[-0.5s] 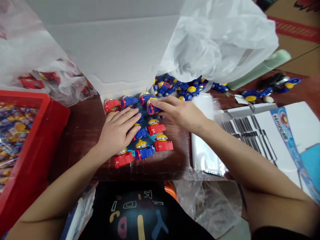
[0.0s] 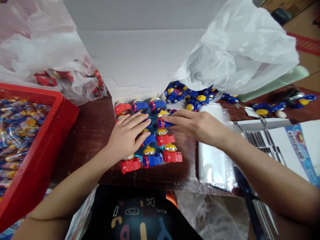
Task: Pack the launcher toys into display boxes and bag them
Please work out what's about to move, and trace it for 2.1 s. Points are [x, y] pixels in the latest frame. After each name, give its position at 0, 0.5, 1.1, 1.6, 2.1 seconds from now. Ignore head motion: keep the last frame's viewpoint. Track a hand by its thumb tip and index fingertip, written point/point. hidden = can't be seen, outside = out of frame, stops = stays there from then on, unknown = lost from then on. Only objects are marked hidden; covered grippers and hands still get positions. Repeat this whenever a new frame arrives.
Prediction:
blue launcher toy with red clip: [165, 120] [159, 121] [159, 121] [159, 121] hidden
blue display box with lid: [145, 128] [144, 129] [143, 144] [143, 144] [146, 155]
red launcher toy: [172, 155] [172, 155] [172, 155] [163, 163] hidden
blue launcher toy: [152, 159] [152, 159] [152, 159] [144, 162] hidden
left hand: [150, 132]/[152, 121] [138, 178]/[112, 140] [147, 177]/[149, 155] [140, 176]/[144, 167] [108, 167]/[96, 150]
right hand: [169, 125]/[158, 117] [196, 126]/[175, 114] [167, 158]/[163, 146] [168, 181]/[163, 160] [204, 142]/[178, 135]

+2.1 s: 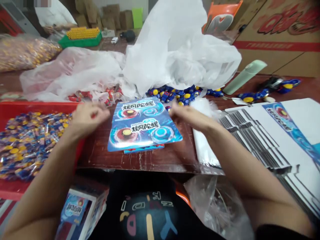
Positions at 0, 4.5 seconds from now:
blue display box with lid: [142, 125] [145, 137]
left hand: [119, 125]/[111, 125] [116, 188]/[119, 187]
right hand: [170, 103]/[163, 111] [178, 198]/[178, 196]

